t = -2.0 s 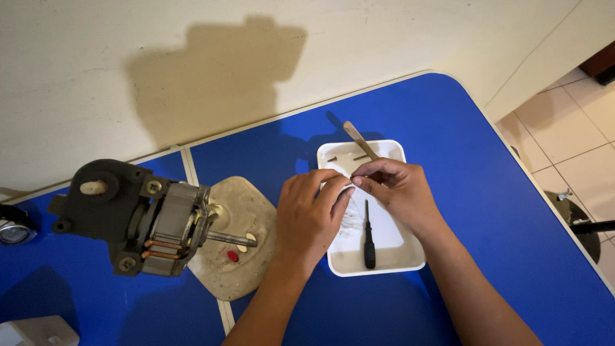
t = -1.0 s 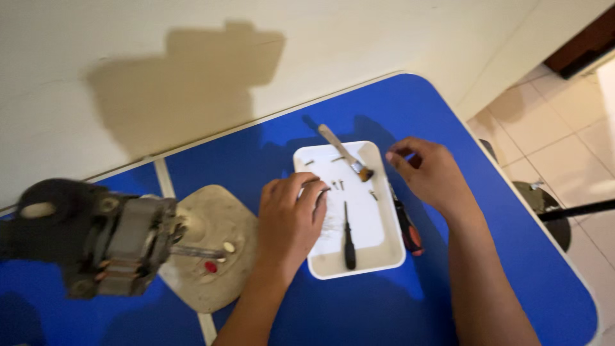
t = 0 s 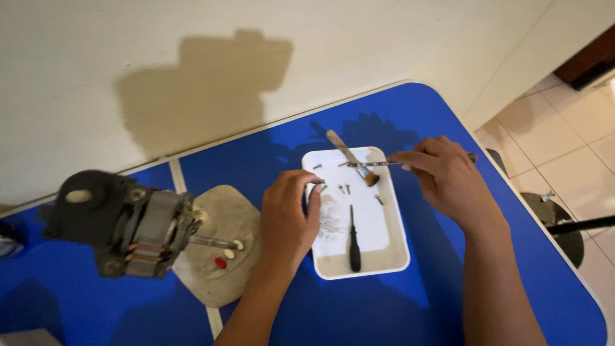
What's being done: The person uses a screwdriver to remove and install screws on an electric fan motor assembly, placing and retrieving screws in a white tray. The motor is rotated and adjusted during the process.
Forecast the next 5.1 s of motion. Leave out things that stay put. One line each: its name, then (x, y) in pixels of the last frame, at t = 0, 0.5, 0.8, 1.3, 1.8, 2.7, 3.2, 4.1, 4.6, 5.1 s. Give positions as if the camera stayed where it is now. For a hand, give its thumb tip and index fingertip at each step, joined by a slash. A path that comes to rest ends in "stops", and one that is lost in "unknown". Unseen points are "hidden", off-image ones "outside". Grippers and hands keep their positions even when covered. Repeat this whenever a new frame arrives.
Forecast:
large red and black screwdriver: (411, 161) (396, 164) (395, 164) (397, 164) (394, 166) (399, 165) (355, 196) (239, 184) (155, 176) (59, 146)
small metal screw: (319, 183) (322, 183) (321, 184) (322, 185) (320, 185) (334, 162) (277, 182) (156, 202) (118, 214) hidden
left hand: (320, 189)/(315, 180) (321, 189)/(317, 182) (321, 189)/(317, 182) (322, 189)/(318, 184) (322, 189)/(318, 182) (326, 230)/(314, 208) (207, 295)/(196, 301) (109, 265)/(69, 221) (115, 252)/(84, 215) (132, 208)/(133, 187)
right hand: (412, 167)/(395, 159) (406, 172)/(375, 167) (407, 169)/(375, 167) (409, 170)/(378, 166) (399, 172)/(371, 166) (406, 166)/(386, 157) (370, 185)/(341, 173) (317, 166)/(238, 156) (229, 177)/(191, 157) (159, 153)/(164, 150)

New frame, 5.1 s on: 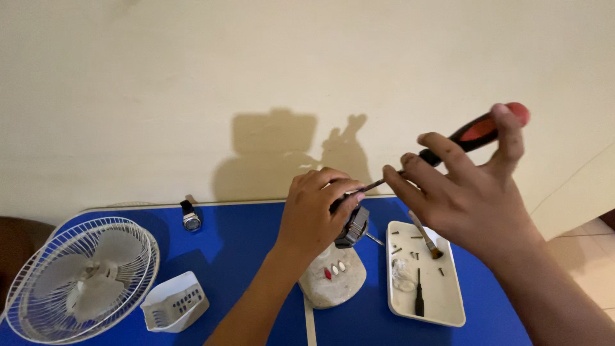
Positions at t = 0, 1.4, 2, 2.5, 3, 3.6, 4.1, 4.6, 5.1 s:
large red and black screwdriver: (434, 156) (439, 145) (425, 144) (416, 138) (429, 145) (432, 151) (433, 149) (435, 148) (434, 143)
left hand: (360, 196)/(357, 189) (362, 192)/(361, 184) (347, 220)/(339, 185) (348, 217)/(341, 184) (347, 215)/(339, 184) (348, 216)/(344, 186) (346, 217)/(342, 186) stops
right hand: (403, 171)/(403, 171) (396, 167)/(394, 162) (380, 174)/(377, 173) (368, 176)/(376, 174) (366, 176)/(374, 179) (368, 180)/(375, 183) (379, 180)/(378, 183) stops

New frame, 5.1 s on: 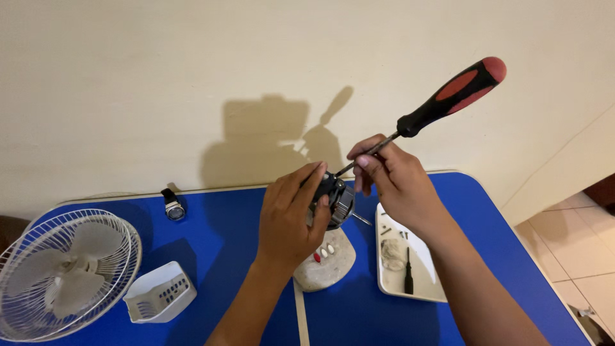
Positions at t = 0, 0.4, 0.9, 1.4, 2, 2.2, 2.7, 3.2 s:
large red and black screwdriver: (414, 121) (408, 124) (401, 134) (415, 131) (414, 126) (413, 132) (414, 121) (396, 131)
right hand: (361, 157)/(355, 161) (352, 159)/(352, 161) (346, 164)/(353, 168) (355, 161)/(354, 167) (353, 154)/(352, 162) (357, 160)/(356, 168) (350, 157)/(354, 160) (346, 164)/(350, 170)

